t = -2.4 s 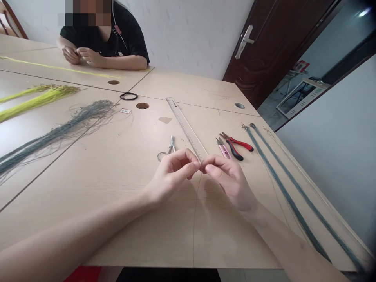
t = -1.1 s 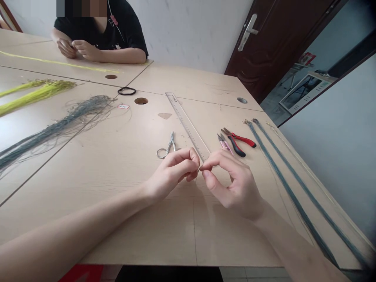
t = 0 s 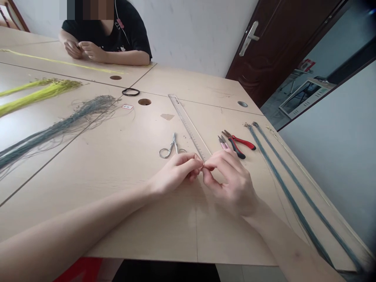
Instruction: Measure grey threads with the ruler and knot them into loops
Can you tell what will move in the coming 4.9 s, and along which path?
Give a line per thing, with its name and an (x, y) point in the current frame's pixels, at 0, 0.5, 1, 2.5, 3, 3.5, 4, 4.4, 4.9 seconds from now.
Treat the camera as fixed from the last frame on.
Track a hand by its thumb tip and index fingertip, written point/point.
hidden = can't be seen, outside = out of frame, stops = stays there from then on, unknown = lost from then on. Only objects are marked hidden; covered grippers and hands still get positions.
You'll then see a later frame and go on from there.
clear plastic ruler: (187, 125) (187, 125) (187, 125) (190, 147) (196, 184) stops
thin grey thread with small hook: (203, 166) (205, 166) (205, 167) (175, 133) (182, 139) (186, 143) stops
left hand: (202, 164)/(197, 174) (204, 166)/(202, 176) (202, 166)/(203, 175) (173, 132)/(174, 140) (180, 140)/(179, 146) (185, 144)/(184, 151) (184, 142)/(183, 151) stops
right hand: (206, 169)/(206, 174) (210, 163)/(209, 169) (210, 165)/(210, 172) (210, 194)/(202, 196) (250, 242)/(238, 222) (296, 195)/(285, 190) (258, 151)/(256, 145) (246, 135)/(246, 131) (243, 130)/(244, 128)

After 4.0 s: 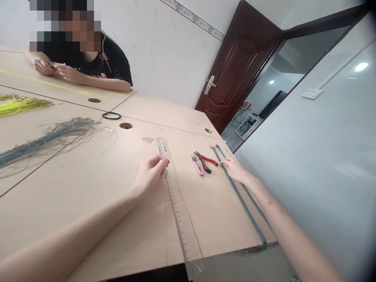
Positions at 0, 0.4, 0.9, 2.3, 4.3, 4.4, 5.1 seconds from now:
clear plastic ruler: (176, 199) (176, 199) (176, 199) (176, 199) hidden (271, 169) (246, 223)
thin grey thread with small hook: (168, 161) (169, 160) (169, 161) (176, 171) (174, 170) (180, 185) (182, 198)
left hand: (167, 162)/(166, 169) (168, 161)/(166, 168) (169, 161)/(168, 168) (175, 169)/(172, 178) (172, 169)/(172, 178) (180, 182)/(178, 191) (182, 193)/(186, 203)
right hand: (221, 167)/(220, 163) (212, 155)/(212, 152) (210, 151)/(211, 149) (272, 229)/(248, 220) unknown

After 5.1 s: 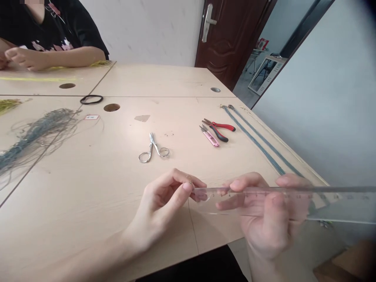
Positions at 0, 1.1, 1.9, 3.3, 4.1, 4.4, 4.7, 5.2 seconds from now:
clear plastic ruler: (294, 204) (296, 220) (291, 219) (282, 216) (283, 214) stops
thin grey thread with small hook: (193, 188) (200, 196) (203, 204) (204, 208) stops
left hand: (191, 182)/(199, 194) (198, 198)/(205, 210) (201, 207)/(208, 218) (204, 212)/(215, 225) (204, 214)/(216, 224) stops
right hand: (274, 190)/(282, 183) (248, 211)/(247, 214) (250, 211)/(249, 211) (248, 211)/(245, 212) stops

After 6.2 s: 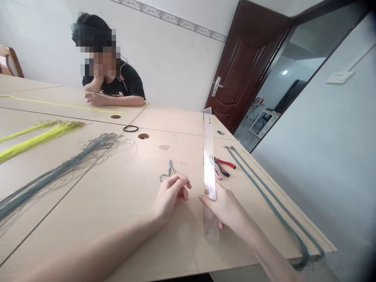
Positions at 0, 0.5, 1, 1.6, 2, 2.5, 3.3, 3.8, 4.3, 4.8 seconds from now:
clear plastic ruler: (209, 168) (186, 161) (189, 164) stops
thin grey thread with small hook: (189, 181) (185, 179) (189, 180) (195, 188) (195, 184) (196, 186) stops
left hand: (187, 178)/(186, 187) (186, 178)/(186, 187) (188, 180)/(189, 189) (196, 193)/(196, 200) (195, 184)/(196, 192) (195, 187)/(196, 194) (195, 187)/(195, 194) (194, 188)/(195, 193) (198, 191)/(200, 192) (195, 189)/(197, 194)
right hand: (203, 197)/(205, 196) (187, 176)/(193, 179) (188, 169)/(193, 176) (197, 185)/(195, 189) (203, 188)/(197, 189) (203, 185)/(197, 186) (203, 179)/(197, 178) (198, 183)/(199, 194) (201, 185)/(201, 190) (200, 185)/(198, 190)

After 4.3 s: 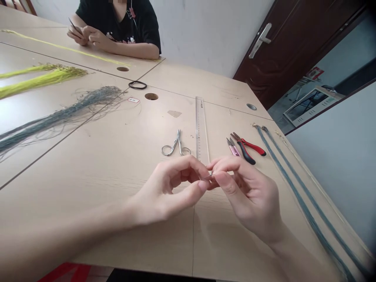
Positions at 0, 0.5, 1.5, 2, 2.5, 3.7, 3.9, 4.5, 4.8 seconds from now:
thin grey thread with small hook: (210, 177) (209, 177) (211, 183) (211, 186) (211, 187) (211, 187) (211, 187) (211, 192) (211, 192)
left hand: (208, 183)/(211, 185) (204, 178)/(206, 187) (205, 185)/(209, 193) (205, 189)/(209, 198) (205, 189)/(211, 197) (202, 186)/(207, 193) (204, 189)/(209, 195) (205, 196)/(209, 201) (208, 194)/(210, 199)
right hand: (216, 174)/(214, 182) (215, 175)/(209, 180) (215, 177)/(212, 190) (214, 180)/(213, 194) (214, 181)/(215, 193) (213, 187)/(213, 193) (211, 185)/(213, 193) (209, 191)/(215, 200) (210, 191)/(216, 200)

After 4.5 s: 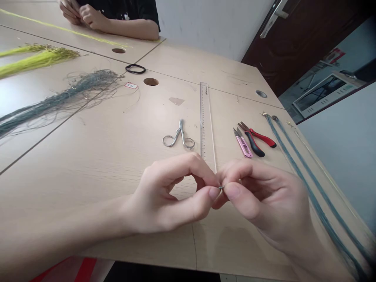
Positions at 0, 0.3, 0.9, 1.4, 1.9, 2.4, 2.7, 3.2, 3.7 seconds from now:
right hand: (218, 186)/(226, 198) (219, 187)/(227, 197) (220, 186)/(227, 197) (220, 185)/(227, 197) (221, 185)/(228, 197) (221, 186)/(227, 197) (221, 187)/(227, 198) (221, 187)/(227, 198) (226, 182)/(225, 193)

